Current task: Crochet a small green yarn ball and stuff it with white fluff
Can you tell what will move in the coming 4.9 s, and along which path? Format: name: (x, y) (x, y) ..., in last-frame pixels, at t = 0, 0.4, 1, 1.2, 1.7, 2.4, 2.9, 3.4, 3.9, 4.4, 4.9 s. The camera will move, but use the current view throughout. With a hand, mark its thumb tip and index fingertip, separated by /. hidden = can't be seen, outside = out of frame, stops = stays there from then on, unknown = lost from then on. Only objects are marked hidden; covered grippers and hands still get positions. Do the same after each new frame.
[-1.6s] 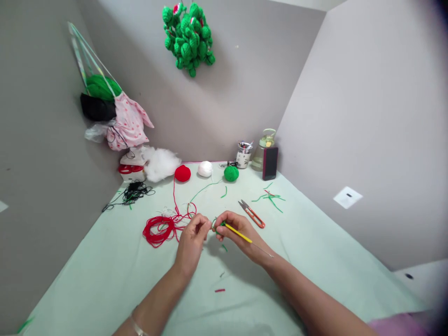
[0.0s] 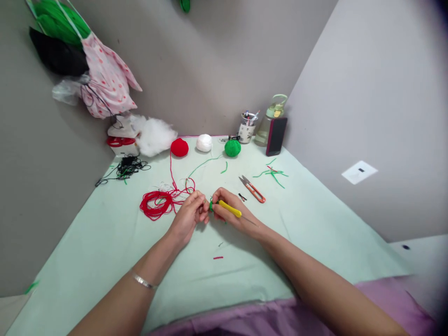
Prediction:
yellow-handled crochet hook: (231, 209) (237, 212) (229, 212) (233, 213) (234, 209) (235, 209) (232, 212) (229, 213) (240, 209) (233, 209) hidden
left hand: (210, 195)/(204, 205) (213, 197)/(201, 206) (210, 195)/(202, 205) (215, 195)/(204, 206) (215, 206)/(210, 206) (215, 209)/(213, 212) (210, 197)/(207, 206) (212, 198)/(206, 207) (214, 198)/(205, 211) (214, 197)/(207, 199) (216, 198)/(211, 201)
right hand: (213, 208)/(215, 207) (213, 211)/(217, 208) (214, 212)/(214, 207) (218, 212)/(220, 207) (215, 204)/(219, 202) (217, 205)/(222, 200) (215, 208)/(221, 204) (211, 212)/(216, 207) (220, 211)/(224, 206) (220, 199)/(221, 199) (219, 199)/(207, 190)

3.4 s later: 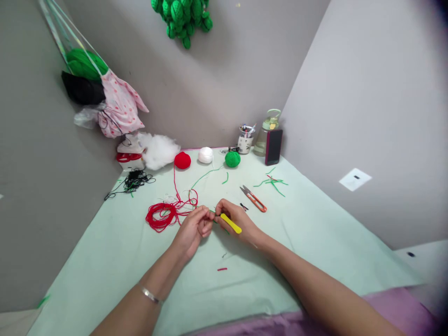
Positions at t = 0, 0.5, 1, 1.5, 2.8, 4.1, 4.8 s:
yellow-handled crochet hook: (231, 223) (241, 218) (235, 219) hidden (201, 232) (201, 235) hidden
small green crochet piece: (215, 217) (221, 219) (219, 209) hidden (214, 213) (213, 212) (218, 219)
left hand: (214, 209)/(209, 218) (217, 208)/(208, 221) (216, 207)/(210, 209) (218, 208)/(214, 211) (217, 213)/(209, 212) (218, 213)/(209, 215) (216, 218)/(214, 219)
right hand: (214, 222)/(219, 217) (222, 221)/(226, 216) (223, 209)/(223, 209) (221, 209)/(210, 201) (219, 209)/(220, 215) (217, 216)/(214, 219) (220, 213)/(218, 216)

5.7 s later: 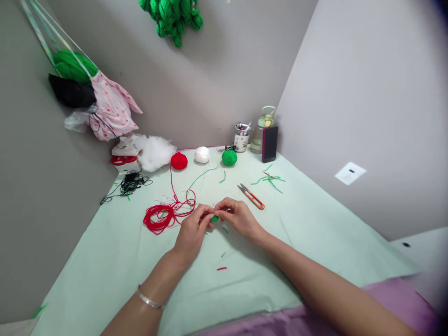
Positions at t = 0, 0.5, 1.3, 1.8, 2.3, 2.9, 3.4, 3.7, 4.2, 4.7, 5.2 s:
yellow-handled crochet hook: hidden hidden (204, 239) (204, 238) (204, 239) (201, 233) (200, 236) (200, 238) (191, 236) (183, 233) (195, 248)
small green crochet piece: (215, 218) (213, 217) (217, 217) (215, 217) (216, 218) (214, 216) (214, 214) (213, 216) (214, 217) (195, 204) (209, 214)
left hand: (212, 214)/(213, 215) (214, 211)/(211, 216) (218, 213)/(213, 214) (217, 213)/(212, 214) (218, 214)/(212, 217) (218, 212)/(214, 215) (214, 213)/(210, 216) (213, 215)/(210, 211) (217, 213)/(212, 214) (200, 204)/(193, 202) (217, 215)/(211, 212)
right hand: (215, 213)/(215, 214) (215, 215)/(212, 216) (216, 211)/(216, 215) (216, 214)/(215, 216) (218, 213)/(215, 217) (217, 214)/(213, 217) (218, 214)/(220, 216) (215, 216)/(216, 217) (217, 218)/(216, 219) (231, 197)/(231, 202) (217, 217)/(216, 223)

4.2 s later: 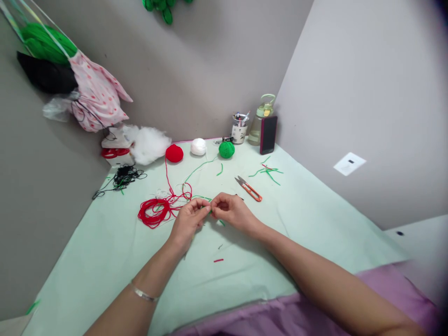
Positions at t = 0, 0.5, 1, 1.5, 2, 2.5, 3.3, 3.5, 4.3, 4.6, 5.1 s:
yellow-handled crochet hook: (187, 229) (178, 227) (191, 241) (187, 237) (184, 231) (189, 225) (213, 218) (235, 190) (248, 205) (252, 224) (258, 235)
small green crochet piece: (211, 210) (190, 198) (205, 208) (205, 206) (197, 200) (200, 201) (212, 205) (219, 200) (214, 211) (222, 222) (233, 250)
orange thread snips: (249, 189) (249, 189) (249, 189) (249, 189) (243, 184) (219, 201) (233, 181) stops
left hand: (213, 206)/(208, 208) (195, 197)/(188, 195) (213, 208)/(207, 205) (208, 204)/(201, 203) (200, 200)/(195, 198) (203, 201)/(199, 198) (202, 196)/(210, 200) (210, 200)/(210, 193) (218, 208)/(210, 201) (223, 221)/(210, 210) (222, 236)/(211, 231)
right hand: (213, 211)/(213, 212) (227, 190)/(227, 195) (213, 210)/(212, 216) (221, 200)/(220, 205) (245, 187)/(239, 191) (215, 202)/(212, 206) (209, 210)/(199, 211) (221, 191)/(215, 193) (224, 204)/(215, 205) (222, 225)/(225, 224) (240, 243)/(238, 235)

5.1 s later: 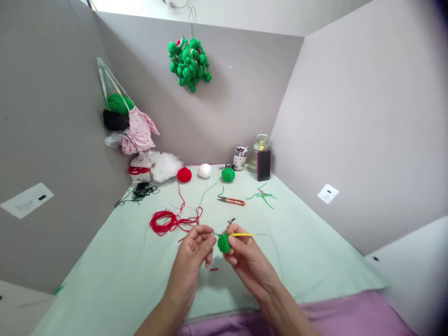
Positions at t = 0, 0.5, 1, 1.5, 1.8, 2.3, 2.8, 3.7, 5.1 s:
yellow-handled crochet hook: (242, 234) (254, 241) (281, 215) (265, 238) (260, 236) (249, 252) (244, 243) (241, 236) hidden
small green crochet piece: (224, 244) (229, 256) (292, 227) (240, 253) (234, 247) (218, 244) (214, 243) (211, 246) (206, 245)
green yarn ball: (227, 175) (227, 175) (217, 180) (192, 192) (196, 190) stops
left hand: (217, 232)/(210, 233) (189, 210)/(201, 234) (151, 181)/(160, 190) (201, 202)/(197, 234) (166, 199)/(171, 227) (218, 245)/(224, 233) (215, 240)/(214, 224) (210, 241)/(210, 227) (206, 236)/(210, 227)
right hand: (228, 236)/(229, 236) (235, 249)/(236, 247) (291, 222)/(296, 217) (247, 242)/(249, 242) (239, 241)/(243, 240) (222, 248)/(225, 247) (224, 241)/(220, 239) (228, 235)/(219, 239) unknown

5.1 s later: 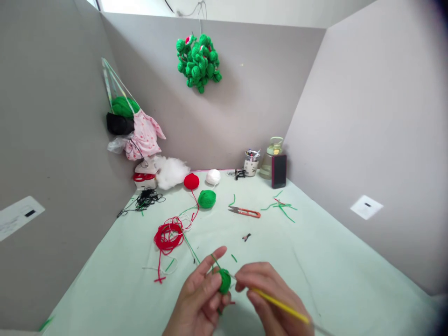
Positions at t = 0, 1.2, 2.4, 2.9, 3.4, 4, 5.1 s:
yellow-handled crochet hook: hidden (275, 266) (284, 284) (277, 276) (287, 274) (279, 264) (274, 312)
small green crochet piece: (223, 280) (234, 281) (227, 281) (236, 286) (230, 282) (235, 285) (234, 284)
left hand: (223, 270)/(225, 251) (230, 275)/(229, 257) (228, 276)/(224, 255) (233, 278)/(231, 258) (231, 274)/(228, 254) (233, 278)/(229, 256) (232, 272)/(231, 253)

